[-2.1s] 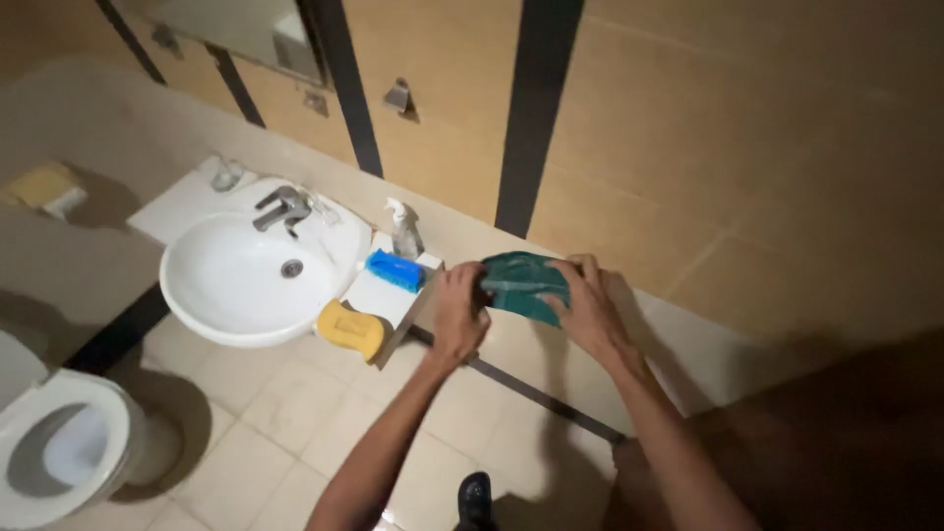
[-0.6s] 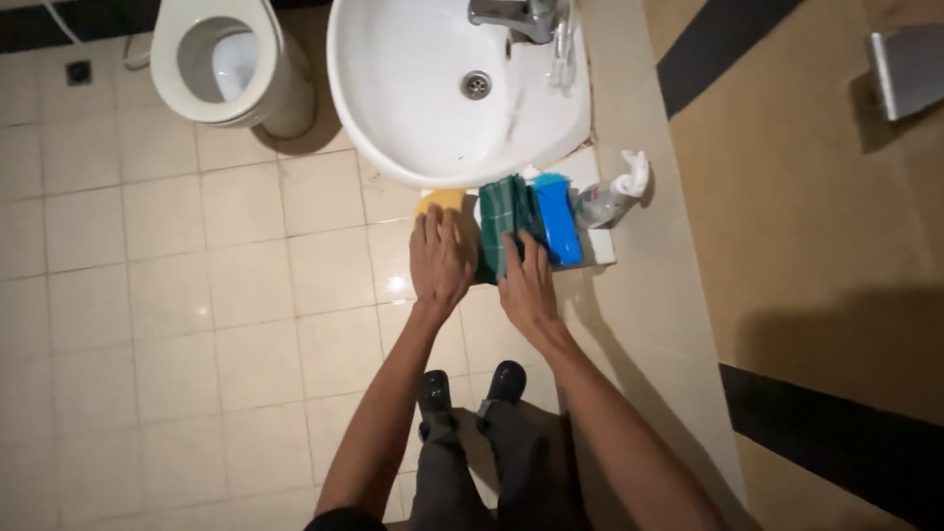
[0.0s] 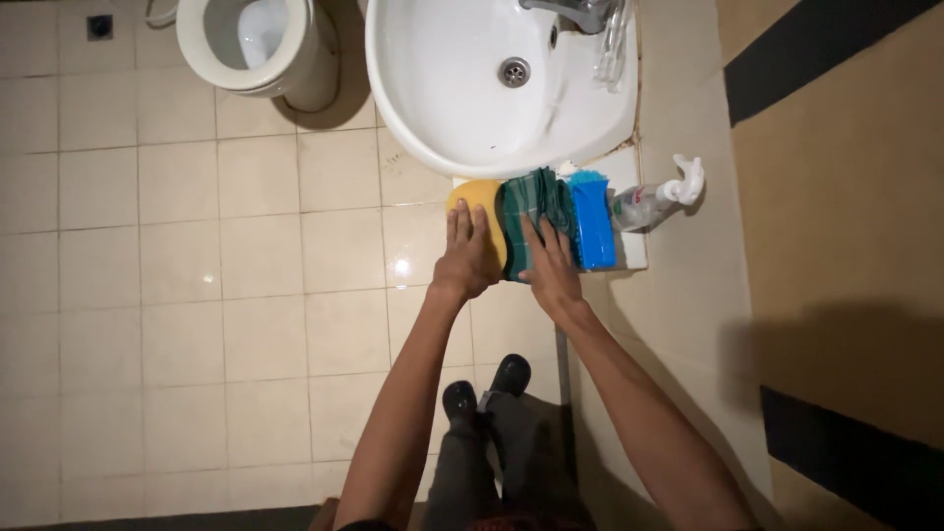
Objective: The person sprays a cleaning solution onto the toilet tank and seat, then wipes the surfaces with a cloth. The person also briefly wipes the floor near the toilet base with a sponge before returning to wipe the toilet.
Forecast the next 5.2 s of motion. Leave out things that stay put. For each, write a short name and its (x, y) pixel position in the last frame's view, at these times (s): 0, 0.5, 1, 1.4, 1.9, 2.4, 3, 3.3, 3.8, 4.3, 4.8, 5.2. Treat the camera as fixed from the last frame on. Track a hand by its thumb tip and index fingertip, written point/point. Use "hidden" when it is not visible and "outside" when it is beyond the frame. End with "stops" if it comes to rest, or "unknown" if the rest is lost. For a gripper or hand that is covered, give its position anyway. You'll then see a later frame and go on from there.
green plaid cloth: (535, 224) (533, 215) (537, 213) (531, 208) (534, 210) (534, 208) (533, 209) (534, 207) (534, 205) (534, 209) (536, 210) (544, 207)
yellow sponge: (476, 227) (473, 219) (479, 216) (475, 208) (477, 210) (477, 209) (477, 210) (477, 208) (477, 206) (475, 212) (475, 216) (484, 216)
left hand: (494, 268)/(475, 205) (495, 249)/(474, 196) (483, 235)/(477, 194) (476, 236)/(474, 187) (477, 243)/(477, 188) (478, 241)/(476, 187) (479, 242)/(475, 188) (486, 247)/(475, 187) (475, 240)/(475, 185) (482, 238)/(473, 187) (468, 265)/(475, 203) (483, 292)/(474, 225)
right hand: (524, 277)/(525, 216) (529, 268)/(525, 200) (535, 259)/(529, 197) (530, 250)/(523, 192) (532, 255)/(528, 193) (529, 255)/(526, 194) (530, 255)/(526, 193) (532, 253)/(527, 191) (531, 250)/(528, 188) (539, 237)/(529, 188) (545, 258)/(530, 204) (531, 294)/(531, 242)

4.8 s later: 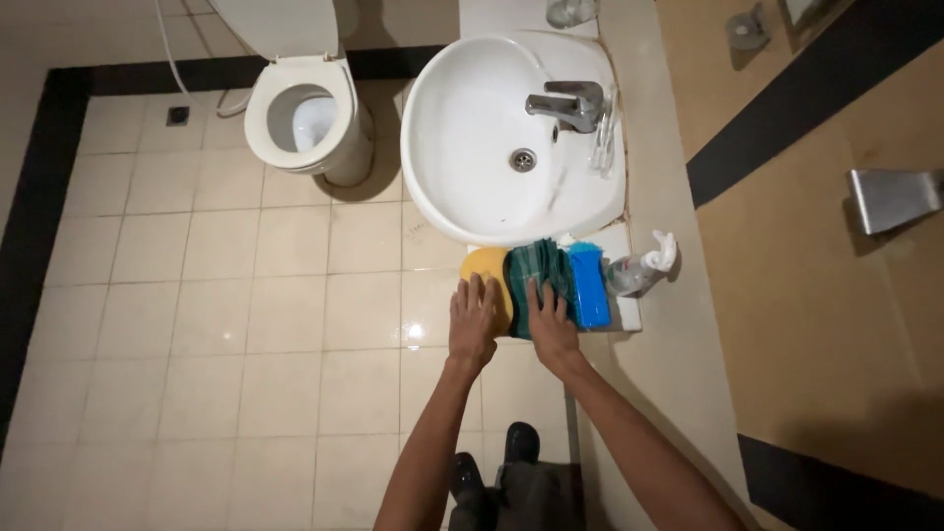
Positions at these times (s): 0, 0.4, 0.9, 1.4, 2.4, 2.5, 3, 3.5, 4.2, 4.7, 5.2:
clear spray bottle with white trigger: (639, 270) (639, 270) (639, 270) (639, 270) (641, 279) (649, 276) (646, 282) (646, 268) (529, 260) (450, 275) (395, 295)
left hand: (480, 329)/(488, 278) (492, 352)/(487, 296) (470, 341)/(477, 285) (462, 335)/(460, 275) (670, 303)/(663, 248) (678, 294)/(677, 239) (670, 282)/(679, 245) (685, 263)/(690, 224) (542, 273)/(528, 247) (436, 300)/(413, 272) (352, 336)/(339, 313)
right hand: (544, 327)/(533, 282) (532, 357)/(532, 312) (540, 341)/(550, 303) (563, 351)/(584, 318) (685, 300)/(721, 276) (686, 293)/(719, 272) (686, 286)/(714, 262) (686, 279)/(719, 239) (527, 277)/(535, 243) (456, 302)/(442, 260) (369, 336)/(361, 293)

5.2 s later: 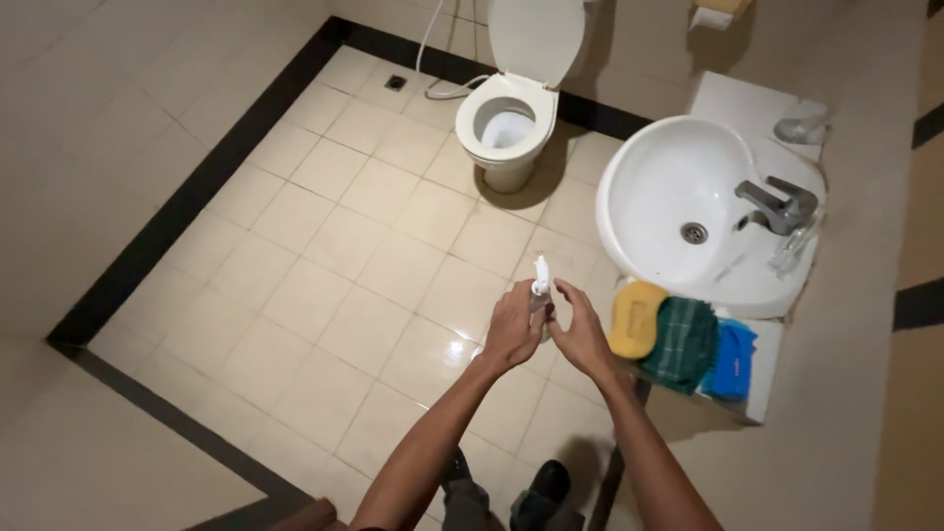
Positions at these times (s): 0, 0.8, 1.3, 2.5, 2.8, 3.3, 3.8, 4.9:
clear spray bottle with white trigger: (541, 299) (341, 256) (341, 188) outside outside outside outside outside
left hand: (542, 309)/(540, 286) (360, 257)/(344, 236) (357, 193)/(349, 185) outside outside outside outside outside
right hand: (549, 316)/(559, 279) (360, 274)/(363, 242) (354, 214)/(358, 189) (305, 4)/outside outside outside outside outside

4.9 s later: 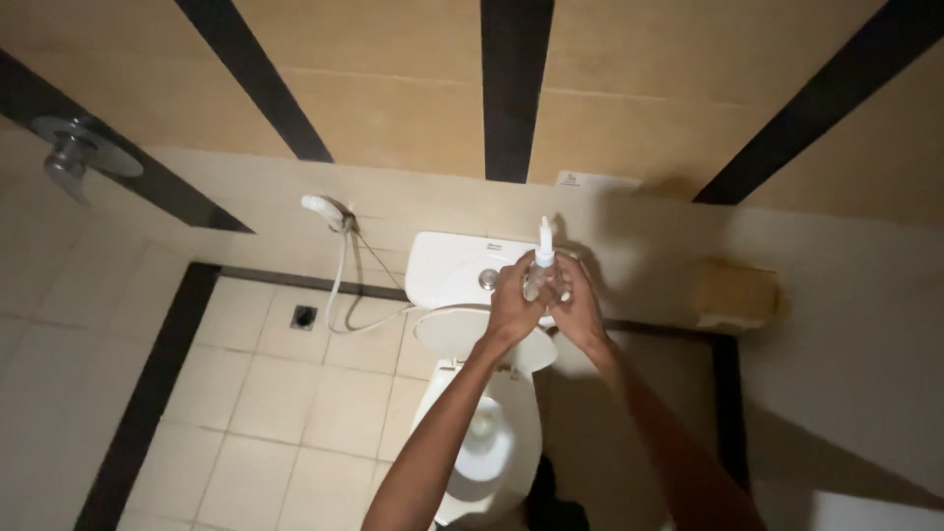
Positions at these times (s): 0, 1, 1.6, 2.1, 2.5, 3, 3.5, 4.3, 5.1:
clear spray bottle with white trigger: (544, 274) (588, 316) (557, 295) (517, 164) stops
white toilet lid: (481, 338) (481, 338) (481, 338) (490, 321) (478, 306) (447, 277) (440, 269) (439, 280) (438, 290)
left hand: (549, 291)/(535, 252) (591, 338)/(582, 289) (506, 338)/(506, 291) (466, 319)/(461, 292) (445, 310)/(448, 283) (414, 287)/(426, 269) (401, 286)/(415, 269) (390, 309)/(400, 294) (390, 337)/(398, 329)
right hand: (545, 289)/(551, 255) (595, 316)/(593, 290) (551, 310)/(570, 280) (530, 322)/(534, 315) (507, 307)/(509, 298) (475, 280)/(478, 275) (465, 279)/(462, 270) (454, 317)/(453, 309) (443, 344)/(444, 341)

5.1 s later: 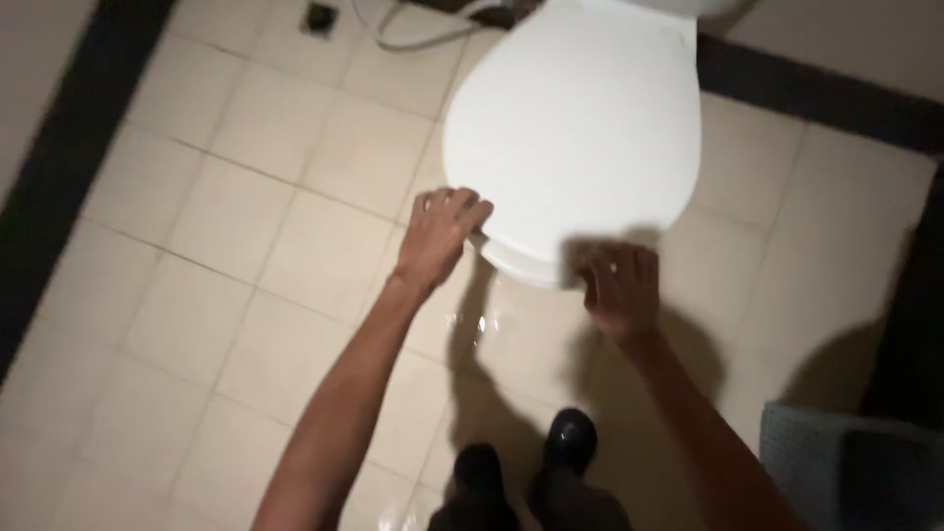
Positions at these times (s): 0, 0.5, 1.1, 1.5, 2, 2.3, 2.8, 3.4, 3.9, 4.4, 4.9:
white toilet lid: (575, 130) (567, 118) (569, 121) (703, 329) stops
left hand: (464, 224)/(485, 210) (458, 221)/(474, 208) (478, 261)/(483, 235) (498, 329)/(502, 268) unknown
right hand: (584, 263)/(592, 259) (564, 257)/(574, 243) (561, 281)/(587, 234) (625, 352)/(683, 292) unknown

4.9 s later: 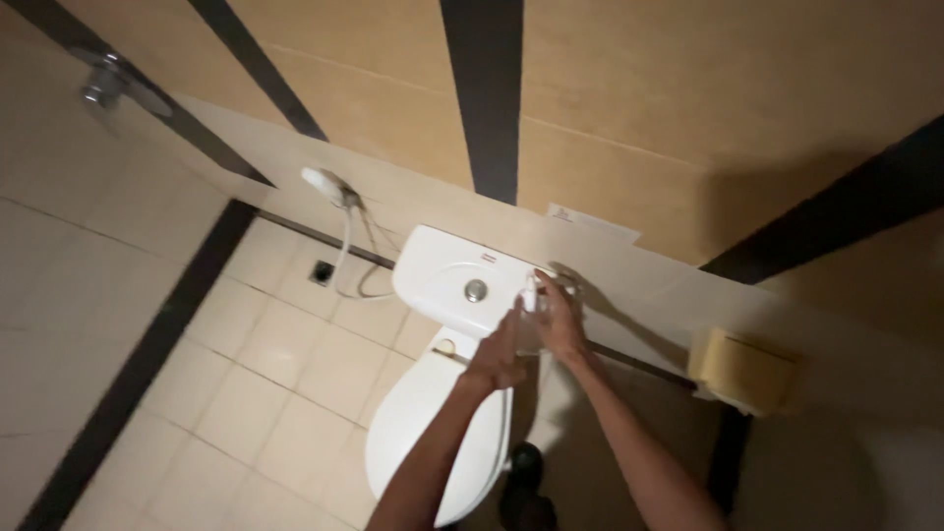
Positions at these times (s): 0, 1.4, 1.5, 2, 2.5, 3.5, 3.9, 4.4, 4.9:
clear spray bottle with white trigger: (529, 311) (390, 347) (388, 346) (395, 340) (405, 331) (405, 336) (420, 336) (433, 344) (453, 358)
left hand: (521, 367)/(514, 296) (377, 384)/(366, 342) (377, 381)/(368, 344) (395, 389)/(376, 342) (410, 375)/(386, 329) (408, 372)/(385, 335) (420, 373)/(398, 336) (433, 382)/(418, 343) (443, 399)/(434, 355)
right hand: (529, 315)/(537, 271) (357, 347)/(392, 304) (352, 346)/(385, 302) (359, 328)/(382, 298) (367, 309)/(384, 294) (372, 306)/(393, 297) (390, 306)/(406, 297) (406, 315)/(421, 309) (436, 325)/(447, 320)

